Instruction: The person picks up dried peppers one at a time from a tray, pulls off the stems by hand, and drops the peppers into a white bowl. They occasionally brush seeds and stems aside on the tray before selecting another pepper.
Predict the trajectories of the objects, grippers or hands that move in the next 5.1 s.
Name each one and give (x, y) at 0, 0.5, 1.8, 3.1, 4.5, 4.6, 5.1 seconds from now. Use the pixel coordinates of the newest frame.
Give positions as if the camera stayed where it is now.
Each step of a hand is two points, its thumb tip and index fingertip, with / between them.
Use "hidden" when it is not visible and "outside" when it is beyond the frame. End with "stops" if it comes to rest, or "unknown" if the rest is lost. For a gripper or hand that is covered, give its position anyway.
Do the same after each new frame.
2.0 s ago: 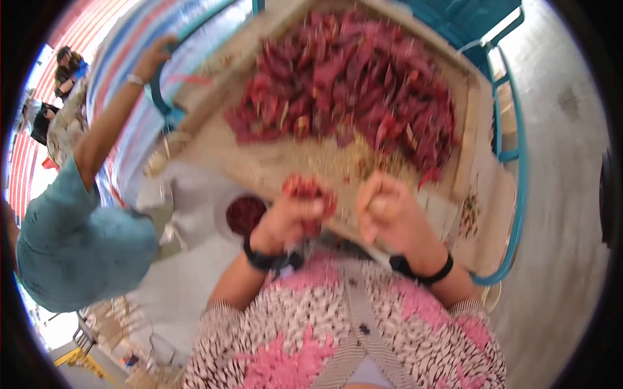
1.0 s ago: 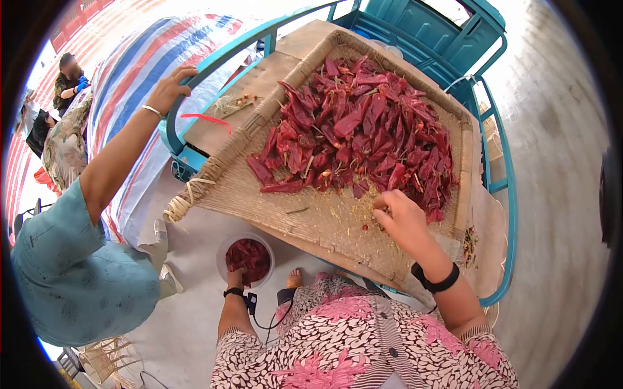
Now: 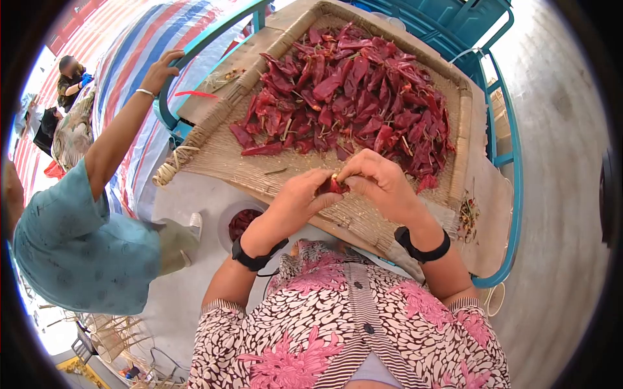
small bunch of dried red peppers: (332, 186) (342, 184) (348, 180) (353, 172) (332, 182) (327, 183) (242, 212)
left hand: (331, 198)/(337, 174) (346, 188)/(345, 189) (359, 187)/(358, 180) (366, 180)/(365, 169) (349, 185)/(346, 179) (339, 188)/(337, 182) (257, 207)/(250, 194)
right hand: (351, 184)/(343, 176) (358, 188)/(359, 184) (394, 165)/(388, 165) (377, 174)/(374, 166) (363, 169)/(365, 169) (374, 160)/(377, 160) (364, 170)/(363, 171)

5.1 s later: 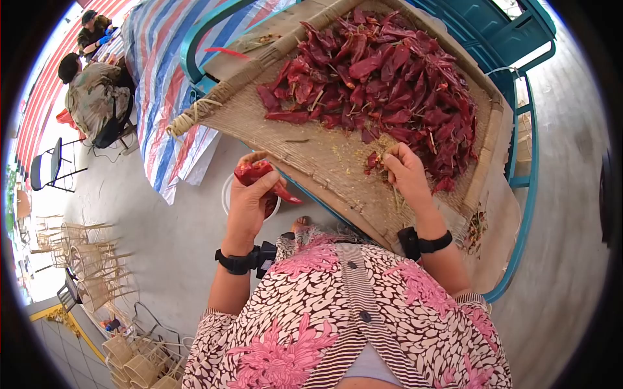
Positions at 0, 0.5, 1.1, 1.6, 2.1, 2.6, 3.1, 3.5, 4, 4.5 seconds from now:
small bunch of dried red peppers: (257, 175) (222, 195) hidden hidden hidden hidden hidden hidden hidden hidden
small dried pepper piece: (372, 162) (372, 162) (370, 162) (368, 163) (365, 169) (361, 171) (364, 169) (356, 174) (366, 176) hidden
left hand: (274, 171)/(268, 158) (232, 195)/(229, 192) (229, 183)/(219, 171) (361, 169)/(361, 154) (361, 169)/(362, 163) (359, 171)/(363, 169) (360, 173)/(363, 173) (356, 178)/(354, 174) (360, 185)/(361, 176) (285, 207)/(288, 200)
right hand: (388, 156)/(387, 158) (411, 150)/(406, 151) (377, 164)/(374, 150) (369, 172)/(368, 168) (376, 173)/(377, 166) (368, 178)/(370, 170) (370, 180)/(372, 165) (367, 182)/(366, 173) (376, 174)/(373, 174) (416, 162)/(412, 167)

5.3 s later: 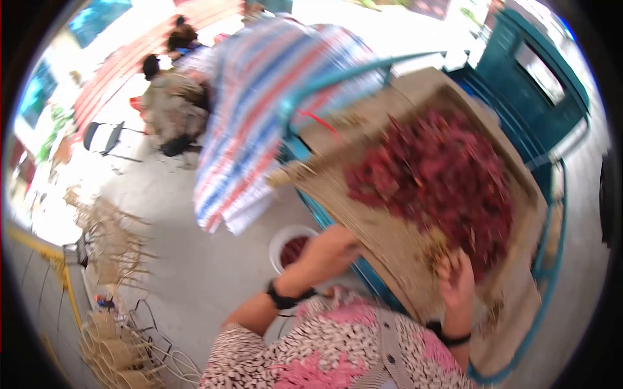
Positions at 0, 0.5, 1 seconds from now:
long dried red pepper: (368, 198) (400, 223) (431, 247)
left hand: (360, 253)/(359, 244) (370, 209)/(373, 203) (427, 250)/(426, 243)
right hand: (462, 250)/(458, 266) (446, 247)/(440, 255) (442, 241)/(438, 245)

